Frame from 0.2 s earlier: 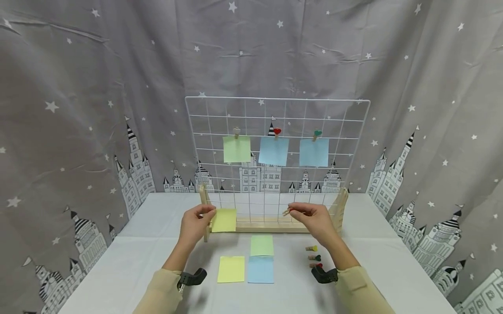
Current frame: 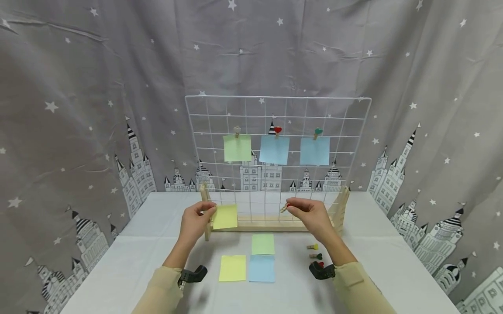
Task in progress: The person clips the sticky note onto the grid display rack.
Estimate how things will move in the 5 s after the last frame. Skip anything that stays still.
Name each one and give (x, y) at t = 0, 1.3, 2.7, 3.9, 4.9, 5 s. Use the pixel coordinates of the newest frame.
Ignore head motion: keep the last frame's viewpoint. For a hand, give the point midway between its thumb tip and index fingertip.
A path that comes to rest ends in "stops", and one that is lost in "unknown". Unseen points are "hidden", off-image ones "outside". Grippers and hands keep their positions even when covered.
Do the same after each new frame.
yellow sticky note: (225, 217) (227, 200) (228, 192) (227, 188) stops
red heart clothespin: (284, 208) (253, 192) (230, 178) stops
left hand: (206, 206) (208, 190) (209, 181) stops
right hand: (277, 204) (247, 189) (222, 175) (219, 175) (225, 175) (226, 176)

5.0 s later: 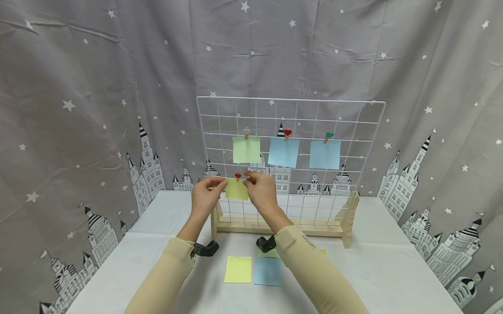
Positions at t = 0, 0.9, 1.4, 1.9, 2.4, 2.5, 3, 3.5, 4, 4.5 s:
left hand: (217, 181) (224, 185) (225, 193) (227, 202) (227, 213) (227, 215) (224, 225) (222, 234) (218, 244) (219, 253)
right hand: (234, 177) (240, 181) (256, 188) (277, 200) (299, 215) (303, 217) (311, 229) (311, 237) (313, 244) (314, 249)

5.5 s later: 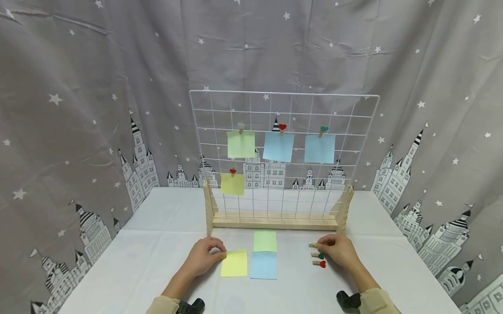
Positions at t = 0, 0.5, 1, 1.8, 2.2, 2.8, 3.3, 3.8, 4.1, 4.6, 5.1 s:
yellow sticky note: (234, 263) (233, 260) (232, 255) (239, 238) (249, 230) (258, 217) (260, 207) (261, 198) (262, 195) (262, 191) (262, 191)
yellow heart clothespin: (314, 245) (317, 240) (315, 235) (313, 228) (303, 216) (288, 204) (280, 192) (276, 187) (273, 181) (269, 178) (267, 176)
left hand: (217, 253) (215, 248) (214, 242) (220, 227) (230, 218) (239, 205) (241, 196) (243, 186) (244, 184) (244, 180) (244, 179)
right hand: (309, 245) (312, 241) (309, 234) (306, 224) (297, 214) (279, 202) (272, 190) (269, 186) (267, 181) (263, 175) (259, 174)

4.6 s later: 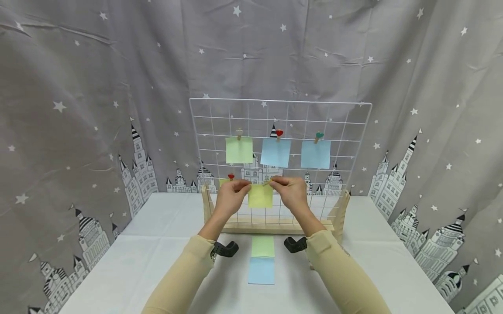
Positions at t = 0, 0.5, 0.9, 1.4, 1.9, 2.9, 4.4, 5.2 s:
left hand: (242, 184) (242, 183) (242, 183) (241, 181) (241, 181) (238, 184) (234, 216) (235, 230)
right hand: (261, 180) (257, 178) (256, 178) (253, 178) (252, 177) (257, 179) (282, 208) (299, 227)

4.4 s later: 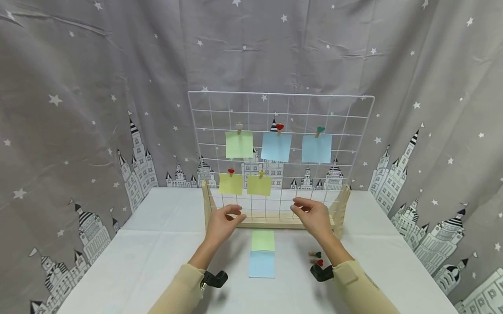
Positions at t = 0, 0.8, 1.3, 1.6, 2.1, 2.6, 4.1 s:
dark green heart clothespin: (316, 254) (316, 254) (316, 254) (316, 254) (316, 254) (316, 254) (321, 244)
left hand: (235, 211) (235, 225) (238, 233) (239, 238) (241, 243) (244, 249) (243, 247)
right hand: (282, 203) (299, 222) (303, 233) (305, 238) (307, 244) (309, 249) (314, 244)

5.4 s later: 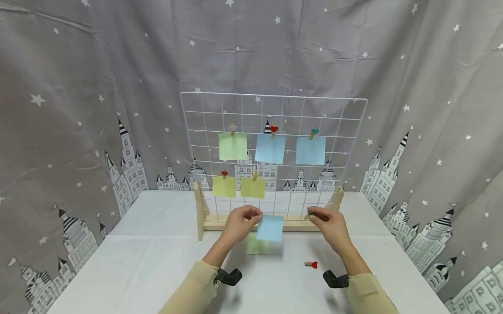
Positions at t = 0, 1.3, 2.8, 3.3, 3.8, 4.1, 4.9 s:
blue sticky note: (270, 229) (282, 206) (285, 192) stops
dark green heart clothespin: (308, 215) (294, 189) (292, 178) (290, 177) stops
left hand: (252, 216) (263, 195) (265, 182) (266, 180) (266, 179) (267, 179) (263, 181)
right hand: (298, 212) (287, 187) (285, 176) (281, 176) (280, 176) (279, 177) (285, 179)

